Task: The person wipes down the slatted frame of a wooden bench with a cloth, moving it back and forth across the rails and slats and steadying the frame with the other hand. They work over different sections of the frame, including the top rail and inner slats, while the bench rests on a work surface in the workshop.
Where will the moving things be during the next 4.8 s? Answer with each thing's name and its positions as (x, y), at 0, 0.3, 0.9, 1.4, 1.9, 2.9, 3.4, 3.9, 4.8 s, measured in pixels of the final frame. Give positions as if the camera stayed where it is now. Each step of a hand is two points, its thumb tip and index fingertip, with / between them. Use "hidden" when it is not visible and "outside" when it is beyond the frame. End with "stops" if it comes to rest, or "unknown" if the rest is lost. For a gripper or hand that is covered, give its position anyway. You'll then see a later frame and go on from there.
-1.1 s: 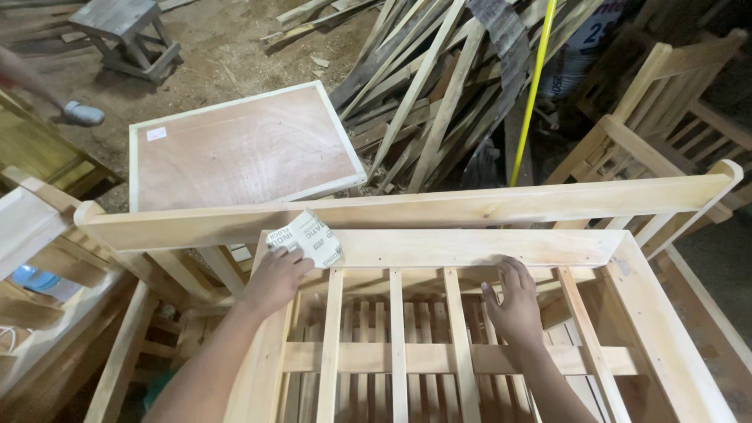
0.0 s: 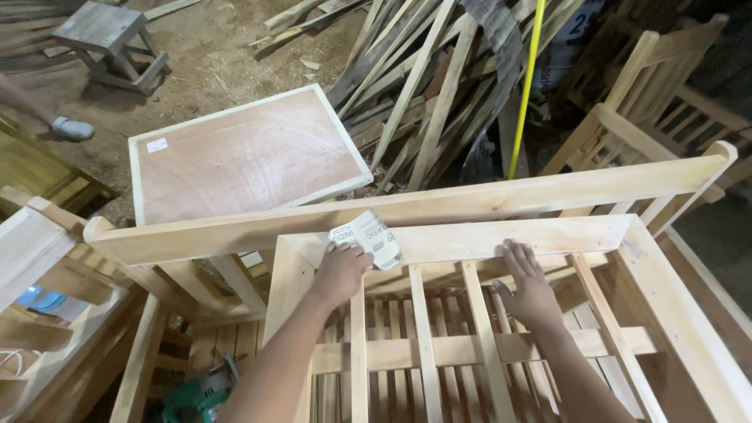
white printed sanding cloth: (367, 241) (334, 241) (353, 242) (354, 241) (440, 235) (449, 230) (468, 228) (441, 230) (509, 225)
left hand: (356, 267)/(355, 269) (348, 271)/(350, 268) (358, 271)/(364, 266) (358, 274)/(363, 272) (438, 269)/(451, 267) (445, 262)/(449, 258) (481, 256)/(483, 256) (448, 264)/(448, 259) (535, 254)/(528, 256)
right hand: (493, 279)/(504, 239) (491, 279)/(503, 242) (490, 284)/(497, 245) (499, 287)/(508, 245) (503, 289)/(515, 246) (595, 298)/(586, 258) (586, 298)/(577, 261) (589, 304)/(575, 261) (569, 305)/(578, 260)

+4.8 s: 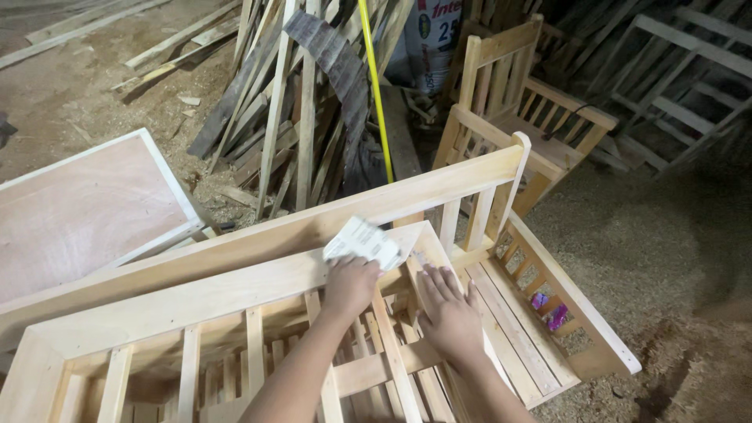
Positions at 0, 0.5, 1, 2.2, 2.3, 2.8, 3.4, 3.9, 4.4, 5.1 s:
white printed sanding cloth: (362, 246) (306, 259) (216, 293) (257, 277) (387, 251) (316, 266) (372, 244) (358, 250) (350, 246) (363, 246)
left hand: (390, 269)/(385, 272) (326, 283)/(323, 286) (259, 277)/(254, 263) (299, 270)/(289, 250) (397, 261)/(397, 242) (357, 287)/(359, 270) (392, 276)/(398, 263) (373, 281)/(381, 273) (369, 272)/(377, 260) (384, 274)/(392, 262)
right hand: (422, 314)/(424, 268) (420, 313)/(420, 265) (404, 294)/(423, 252) (412, 312)/(440, 257) stops

